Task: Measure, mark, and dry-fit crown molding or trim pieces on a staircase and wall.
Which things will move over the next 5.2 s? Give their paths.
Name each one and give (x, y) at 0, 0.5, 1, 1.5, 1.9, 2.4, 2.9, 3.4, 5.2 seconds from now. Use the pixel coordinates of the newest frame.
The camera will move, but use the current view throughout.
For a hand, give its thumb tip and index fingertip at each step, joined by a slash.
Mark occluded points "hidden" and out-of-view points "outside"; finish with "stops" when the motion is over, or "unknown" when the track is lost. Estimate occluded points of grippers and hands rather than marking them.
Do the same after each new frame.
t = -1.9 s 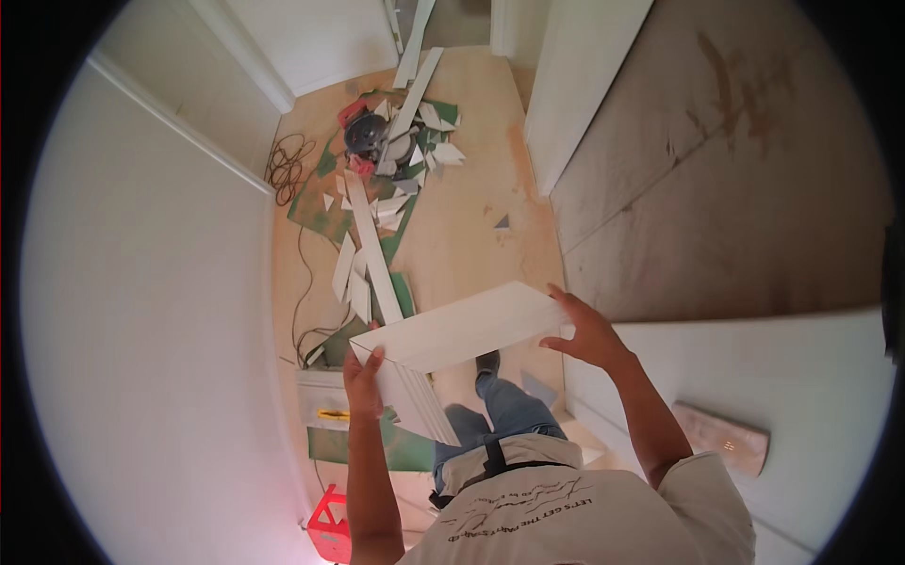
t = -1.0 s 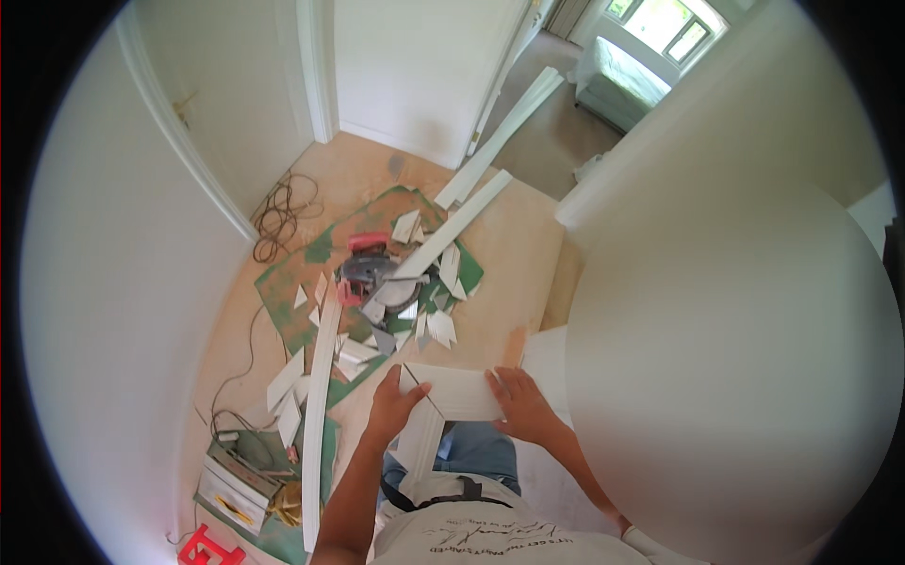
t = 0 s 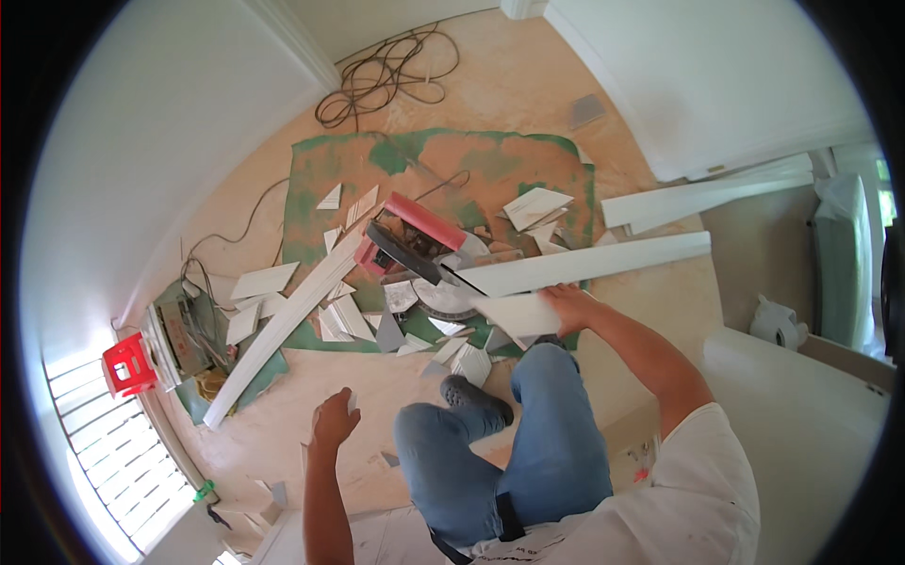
longer white mitered trim piece: (520, 314) (477, 321) (544, 280) (505, 271) (502, 271) stops
shorter white mitered trim piece: (352, 404) (391, 332) (409, 344) (404, 351) (398, 365) stops
red and gray miter saw: (421, 260) (421, 260) (421, 260) (421, 260) (421, 260) (421, 260) (421, 260) (421, 260) (440, 279)
long white molding strip: (591, 263) (568, 265) (601, 271) stops
left hand: (358, 413)/(348, 399) (393, 338)/(386, 326) (413, 350)/(403, 340) (411, 352)/(400, 341) (408, 353)/(399, 343) (505, 323)/(504, 320) (521, 303)/(522, 303) (504, 328)/(509, 324) (502, 255)/(493, 248)
right hand: (563, 336)/(543, 294) (516, 321)/(486, 298) (571, 298)/(562, 264) (533, 288)/(520, 256) (530, 287)/(517, 256) (522, 288)/(518, 255) (523, 289)/(519, 255) (519, 289)/(515, 255) (511, 286)/(505, 258)

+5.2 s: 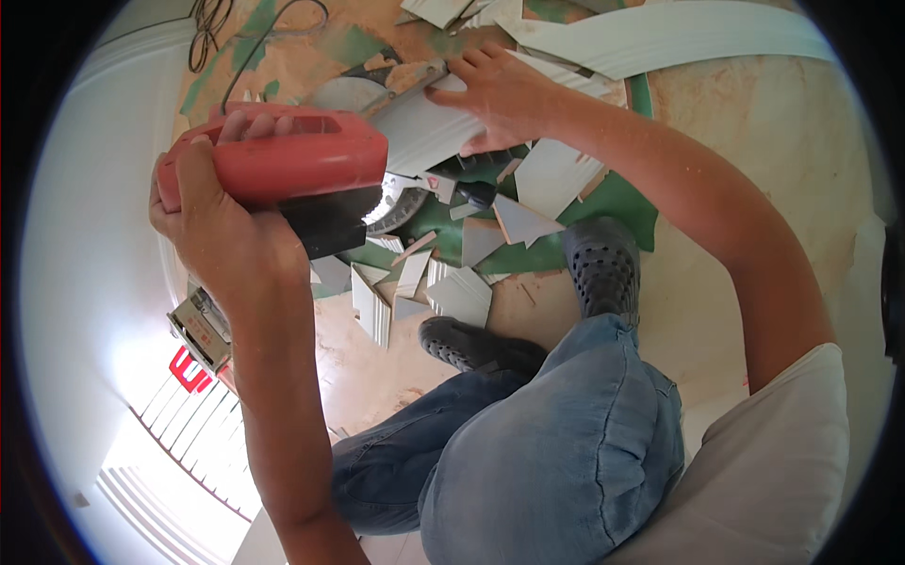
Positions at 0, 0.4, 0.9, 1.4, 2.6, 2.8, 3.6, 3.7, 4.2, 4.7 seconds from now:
red and gray miter saw: (318, 184) (323, 190) (317, 189) (319, 188) (333, 183) (345, 178) (375, 163) (376, 161) (338, 165) (260, 178)
left hand: (209, 134)/(207, 128) (231, 134)/(229, 125) (218, 132)/(220, 128) (222, 127)/(218, 122) (259, 129)/(260, 118) (278, 124)/(276, 118) (356, 119)/(270, 140) (356, 120)/(272, 141) (254, 141)/(211, 153) (96, 170)/(117, 162)
right hand: (474, 141)/(435, 92) (467, 141)/(435, 94) (470, 141)/(438, 96) (471, 151)/(438, 94) (469, 144)/(440, 95) (472, 146)/(443, 97) (463, 144)/(427, 103) (462, 145)/(426, 102) (469, 150)/(438, 102) (498, 152)/(450, 95)

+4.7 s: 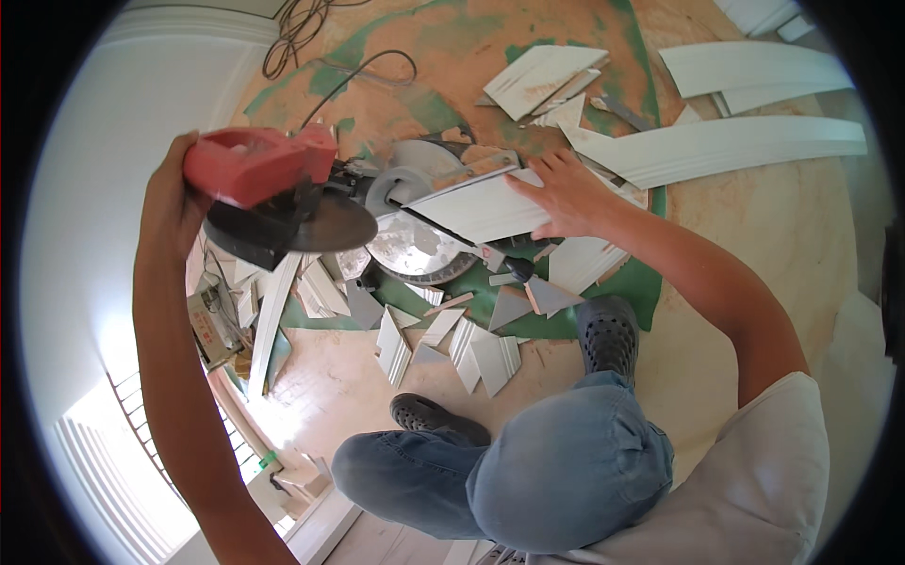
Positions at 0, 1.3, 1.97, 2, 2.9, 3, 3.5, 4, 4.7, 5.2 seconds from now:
longer white mitered trim piece: (488, 208) (509, 352) (443, 354) (443, 357) (419, 367) (418, 366) (420, 372) stops
shorter white mitered trim piece: (393, 347) (393, 348) (332, 392) (333, 393) (323, 405) (323, 404) (326, 406) (328, 407) (333, 405) (335, 403)
red and gray miter saw: (346, 205) (383, 205) stops
left hand: (193, 131)/(211, 134) (419, 344)/(396, 317) (358, 367)/(353, 332) (359, 369)/(354, 332) (356, 378)/(339, 332) (356, 379)/(341, 332) (358, 381)/(343, 333) (358, 379)/(344, 332) (362, 376)/(349, 331) (363, 370)/(352, 327)
right hand: (542, 232)/(513, 177) (525, 382)/(547, 349) (461, 369)/(476, 351) (460, 371)/(475, 353) (433, 382)/(442, 361) (433, 382)/(443, 361) (433, 385)/(446, 363) (435, 381)/(444, 360) stops

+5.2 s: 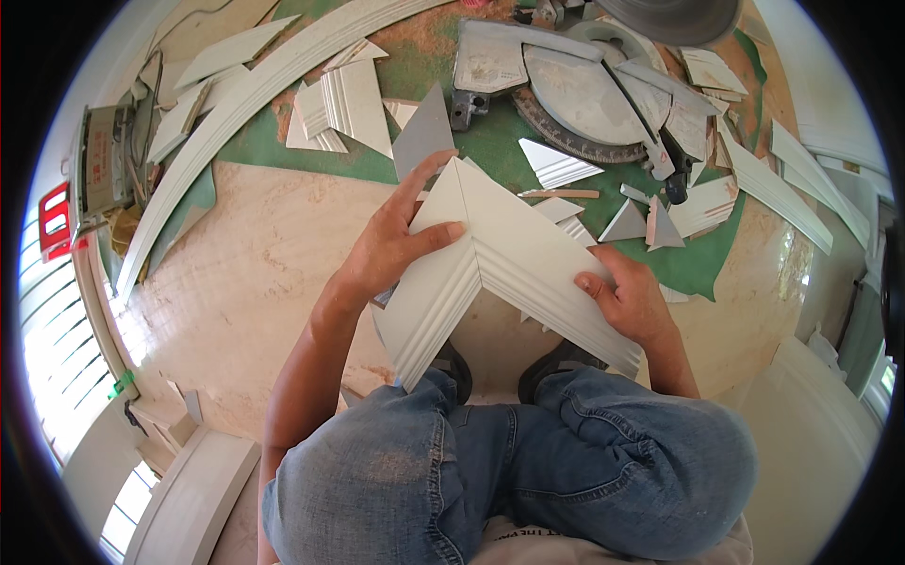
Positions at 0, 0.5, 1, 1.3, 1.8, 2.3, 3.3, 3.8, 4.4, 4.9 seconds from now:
shorter white mitered trim piece: (430, 275) (429, 275) (428, 276) (429, 274) (430, 275) (431, 280) (430, 282) (429, 283) (404, 244) (557, 214)
red and gray miter saw: (587, 56) (587, 56) (587, 56) (587, 56) (587, 56) (587, 56) (587, 56) (587, 56) (587, 56) (589, 18)
small triangular white molding offcut: (554, 165) (554, 165) (554, 165) (554, 165) (554, 165) (554, 165) (554, 165) (554, 165) (554, 165) (576, 171)
right hand: (579, 276)/(587, 255) (578, 277)/(586, 258) (577, 277)/(585, 258) (575, 278)/(584, 257) (576, 279)/(585, 260) (574, 282)/(585, 262) (573, 281)/(583, 259) (560, 274)/(571, 265) (653, 209)/(655, 208) (654, 176)/(643, 176)

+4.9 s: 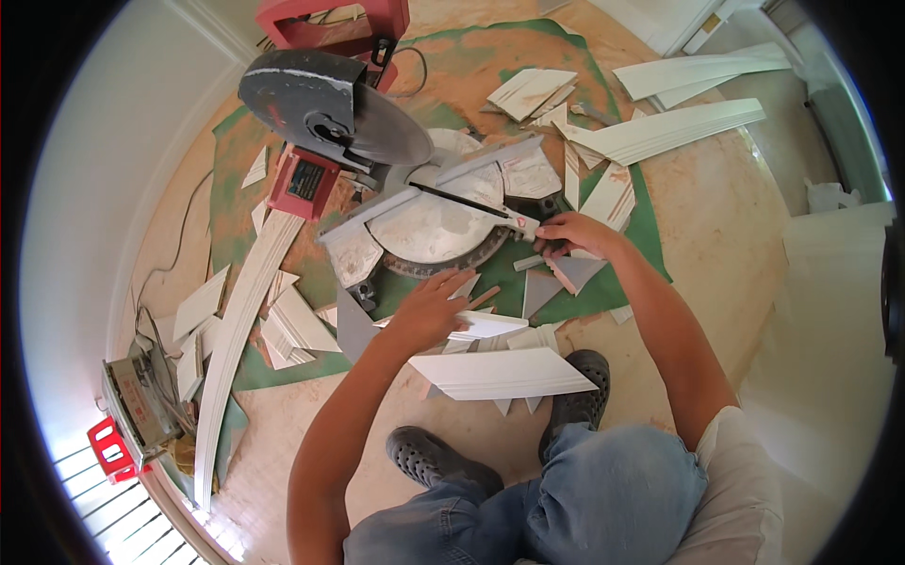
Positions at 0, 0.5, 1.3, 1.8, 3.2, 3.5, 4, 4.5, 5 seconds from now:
shorter white mitered trim piece: (474, 326) (398, 379) (367, 259) (378, 239) (387, 240) (388, 239) (381, 243) (375, 243) (389, 234)
red and gray miter saw: (389, 167) (391, 169) (393, 165) (387, 163) (463, 150) (463, 145) (459, 152) (453, 143) (472, 149)
small triangular white molding offcut: (464, 287) (368, 403) (340, 424) stops
left hand: (462, 329)/(463, 308) (387, 376)/(387, 362) (363, 260)/(353, 234) (373, 283)/(367, 237) (377, 281)/(374, 237) (376, 280)/(374, 235) (374, 283)/(373, 240) (369, 286)/(367, 243) (392, 274)/(384, 231)
right hand: (539, 232)/(535, 236) (539, 248)/(538, 249) (546, 242)/(554, 231) (535, 229)/(541, 249) (384, 299)/(388, 310) (376, 316)/(386, 312) (372, 320)/(383, 330) (362, 326)/(373, 330) (381, 319)/(392, 317)

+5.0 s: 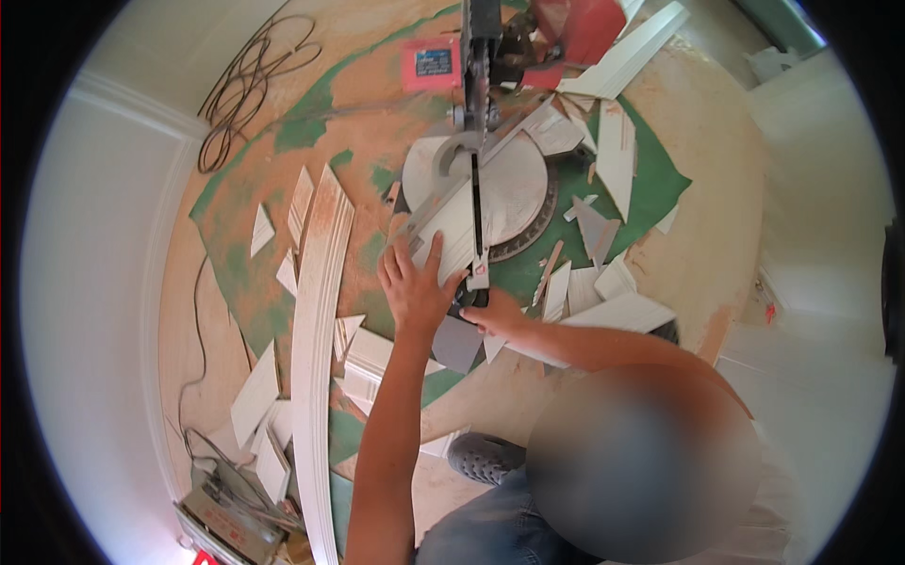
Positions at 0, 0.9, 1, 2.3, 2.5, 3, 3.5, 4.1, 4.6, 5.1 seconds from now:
red and gray miter saw: (484, 130) (479, 129) (481, 128) (491, 126) (491, 126) (491, 116) (493, 126) (496, 167) (501, 177) (502, 181)
right hand: (463, 321)/(469, 315) (453, 313)/(455, 313) (454, 310)/(457, 310) (656, 172)/(643, 161) (650, 28)/(637, 25) outside outside (564, 154)/(601, 107) (564, 188)/(597, 149) (569, 206)/(600, 169)

